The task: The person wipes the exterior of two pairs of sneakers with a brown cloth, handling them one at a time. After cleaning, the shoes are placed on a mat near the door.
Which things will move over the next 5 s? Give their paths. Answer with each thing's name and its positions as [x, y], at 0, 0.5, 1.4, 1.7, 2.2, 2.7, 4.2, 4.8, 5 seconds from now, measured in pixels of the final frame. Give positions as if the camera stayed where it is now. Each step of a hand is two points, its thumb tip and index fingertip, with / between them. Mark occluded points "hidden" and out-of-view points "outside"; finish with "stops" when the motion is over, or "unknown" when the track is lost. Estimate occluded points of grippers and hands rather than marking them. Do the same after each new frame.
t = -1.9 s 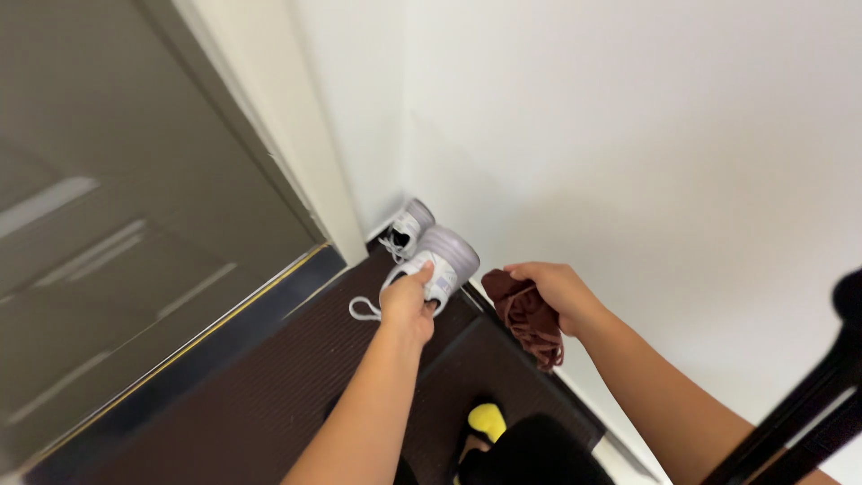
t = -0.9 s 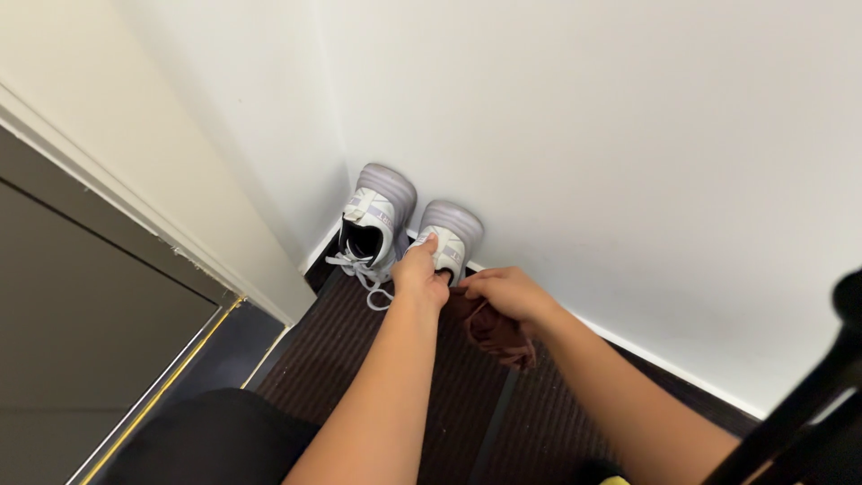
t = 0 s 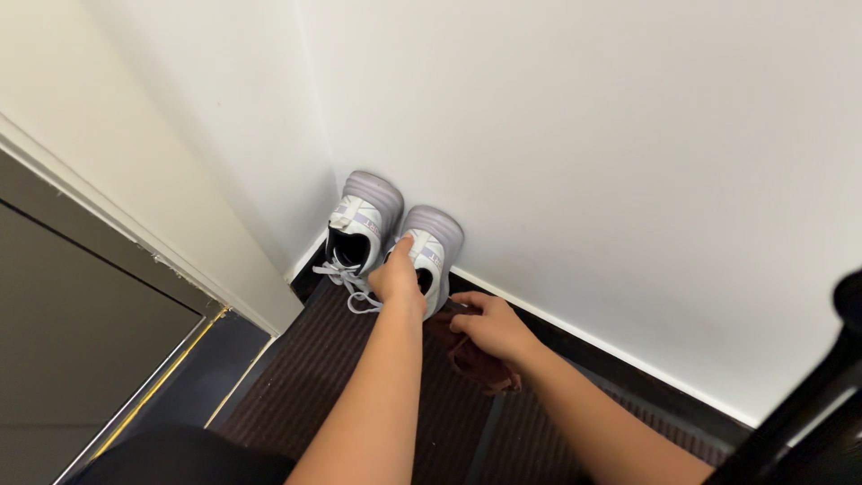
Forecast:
brown cloth: [478, 360] [474, 362] [477, 362] [479, 365] [499, 419] outside hidden hidden hidden
left hand: [408, 237]/[403, 254] [411, 234]/[411, 239] [420, 232]/[409, 244] [367, 240]/[382, 269] [304, 298]/[320, 312] [268, 371]/[307, 377] unknown
right hand: [455, 324]/[455, 301] [454, 327]/[460, 293] [451, 323]/[457, 295] [452, 323]/[461, 312] [456, 355]/[463, 360] [473, 431]/[458, 429] unknown

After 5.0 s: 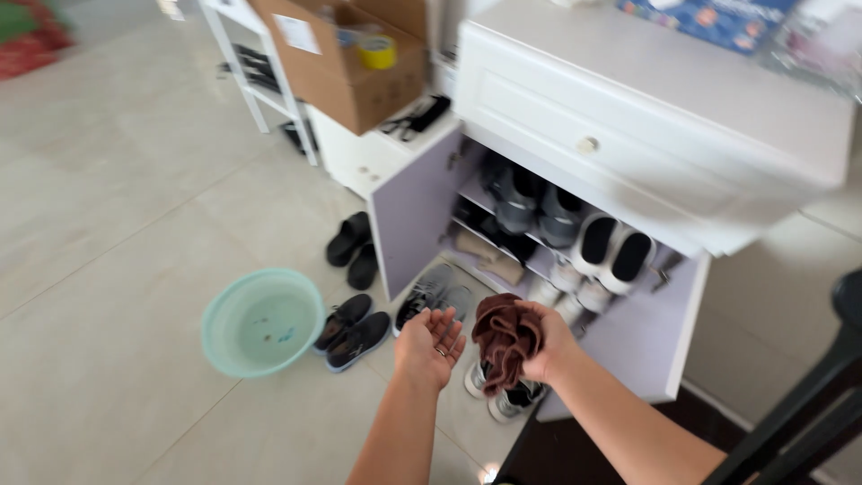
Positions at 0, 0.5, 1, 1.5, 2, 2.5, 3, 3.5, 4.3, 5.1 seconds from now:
brown cloth: [506, 339] [541, 363] [540, 397] [557, 414] [569, 399] [566, 387] [595, 358] [682, 252] [729, 125] [714, 170]
silver mesh sneaker: [515, 400] [515, 400] [515, 400] [545, 364] [545, 376] [532, 356] [553, 326] [734, 100] hidden hidden
silver mesh sneaker: [478, 377] [478, 377] [478, 377] [478, 377] [478, 377] [523, 345] [506, 346] [491, 348] stops
left hand: [425, 313]/[437, 315] [460, 302]/[470, 306] [512, 357]/[513, 355] [530, 397]/[537, 392] [523, 419]/[521, 416] [514, 388]/[507, 379] [547, 320]/[526, 324] [563, 188]/[584, 201] [645, 127]/[653, 136] [653, 79]/[644, 90]
right hand: [519, 302]/[499, 307] [557, 340]/[544, 341] [546, 388]/[546, 391] [562, 409]/[565, 402] [575, 395]/[587, 386] [572, 382]/[579, 374] [617, 346]/[603, 342] [708, 244]/[704, 226] [719, 173]/[749, 113] [695, 210]/[703, 162]

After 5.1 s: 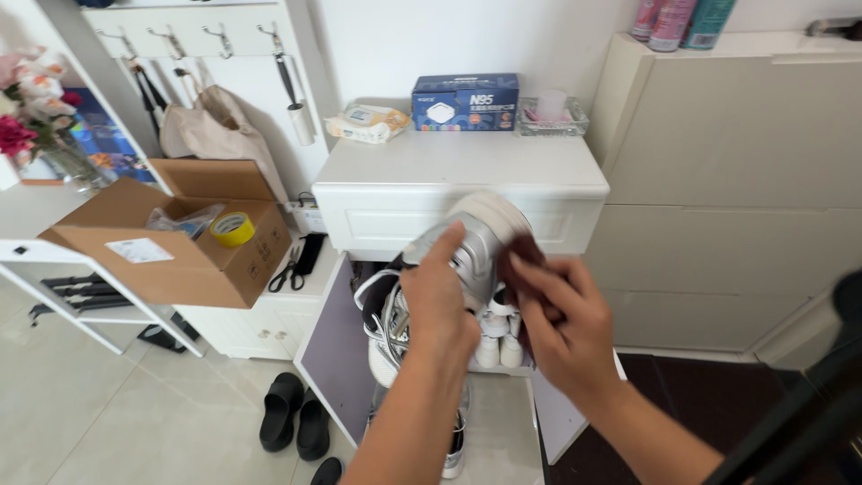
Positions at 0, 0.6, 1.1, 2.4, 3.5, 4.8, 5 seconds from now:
brown cloth: [520, 263] [498, 243] [497, 212] [681, 438] [616, 377] [628, 384] [656, 380]
silver mesh sneaker: [458, 263] [442, 250] [495, 333] [634, 477] [621, 428] [576, 412] [590, 408]
left hand: [454, 226]/[454, 222] [423, 213]/[408, 226] [424, 305]/[442, 273] outside/[555, 457] [601, 399]/[562, 379] [499, 415]/[504, 376] [498, 415]/[505, 377]
right hand: [525, 290]/[511, 262] [517, 268]/[494, 239] [513, 222]/[495, 185] [693, 452]/[687, 444] [642, 362]/[615, 372] [653, 411]/[627, 389] [676, 367]/[644, 357]

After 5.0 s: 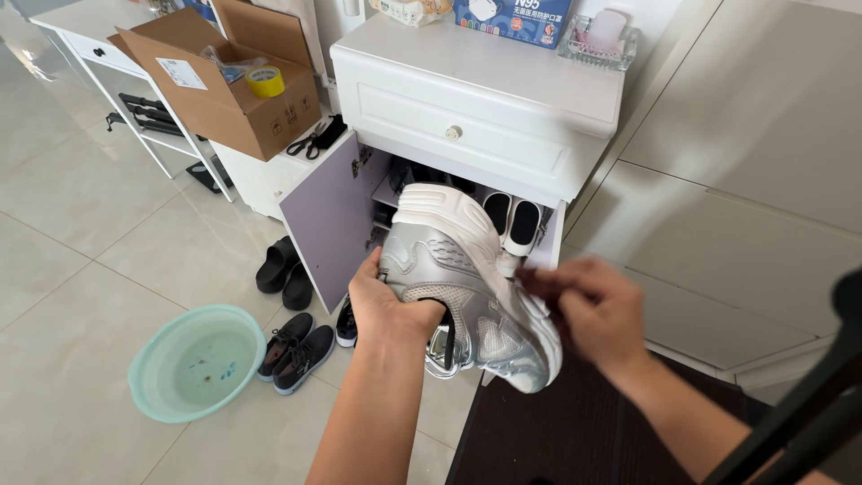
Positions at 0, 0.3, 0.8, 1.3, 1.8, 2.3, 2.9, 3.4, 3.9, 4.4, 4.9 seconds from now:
brown cloth: [541, 290] [491, 227] [611, 352] [518, 355] [509, 344] [494, 213] [515, 247] [541, 248] [500, 224] [560, 224] [619, 314]
silver mesh sneaker: [465, 283] [449, 264] [447, 225] [483, 221] [455, 219] [419, 233] [410, 225] [406, 231] [399, 239] [412, 249] [450, 244]
left hand: [378, 252]/[403, 232] [379, 238]/[404, 219] [346, 223]/[364, 188] [334, 192]/[369, 166] [469, 223]/[462, 241] [472, 267]/[466, 261] [466, 260]/[461, 253] [452, 259]/[439, 248] [447, 267]/[439, 256] [437, 267]/[426, 255] [402, 238]/[410, 237]
right hand: [565, 286]/[540, 267] [513, 266]/[484, 225] [633, 286]/[593, 303] [563, 258]/[484, 269] [500, 253]/[473, 300] [495, 232]/[478, 186] [534, 269]/[510, 240] [553, 274]/[531, 243] [542, 252]/[520, 218] [575, 247]/[566, 209] [629, 278]/[609, 265]

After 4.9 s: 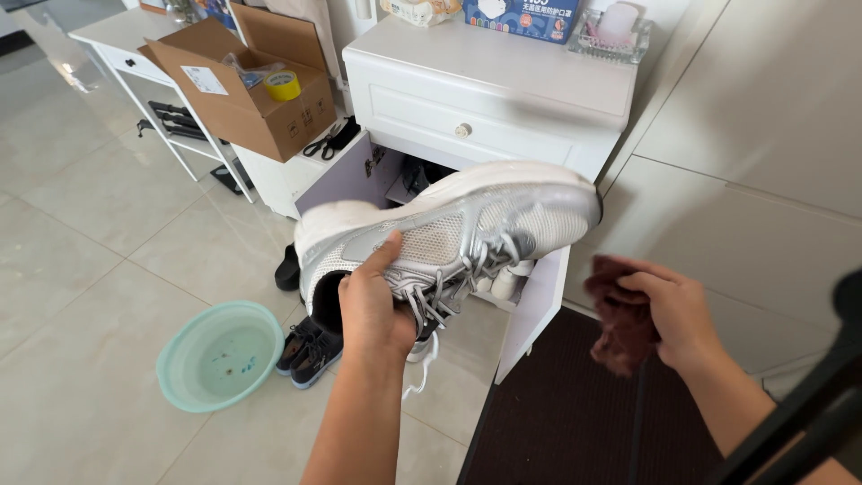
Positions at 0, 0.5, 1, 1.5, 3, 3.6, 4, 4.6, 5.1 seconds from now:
brown cloth: [620, 313] [642, 279] [624, 243] [618, 235] [586, 238] [550, 198] [528, 125] [527, 224] [540, 188]
silver mesh sneaker: [442, 245] [473, 241] [445, 242] [433, 241] [417, 246] [418, 215] [424, 224] [429, 224] [415, 235]
left hand: [392, 240]/[403, 238] [424, 237]/[434, 241] [439, 243]/[429, 230] [413, 246]/[409, 241] [368, 255]/[383, 247] [431, 232]/[426, 215] [429, 206]/[416, 201] [420, 208]/[416, 205] [444, 227]/[440, 215]
right hand: [629, 277]/[610, 263] [642, 218]/[610, 215] [623, 226]/[609, 207] [622, 210]/[614, 191] [602, 206]/[600, 188] [564, 158]/[553, 138] [523, 146]/[527, 106] [523, 208]/[525, 176] [542, 187]/[535, 165]

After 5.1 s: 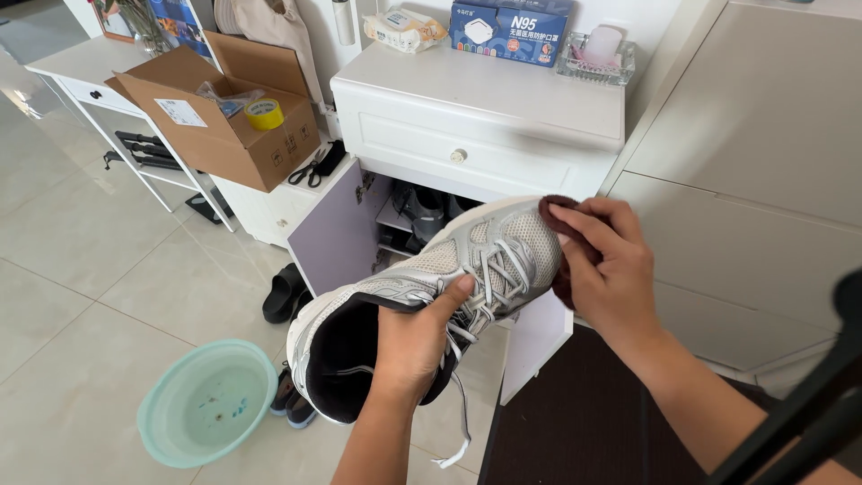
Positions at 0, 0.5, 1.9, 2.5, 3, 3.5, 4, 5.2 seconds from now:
brown cloth: [566, 236] [592, 262] [590, 226] [601, 268] [595, 220] [611, 271] [514, 165] [513, 279]
silver mesh sneaker: [438, 290] [437, 299] [466, 268] [445, 256] [448, 249] [425, 218] [450, 246] [391, 190]
left hand: [469, 282]/[460, 265] [482, 295]/[473, 277] [408, 225]/[405, 228] [390, 226]/[387, 233] [402, 217]/[396, 224] [350, 214]/[357, 222] [382, 236]/[405, 232] [359, 209]/[388, 189]
right hand: [568, 235]/[559, 212] [582, 230]/[565, 221] [568, 226]/[560, 214] [569, 209]/[563, 212] [568, 205]/[567, 195] [619, 218]/[603, 213] [510, 166]/[507, 114] [522, 267]/[505, 233]

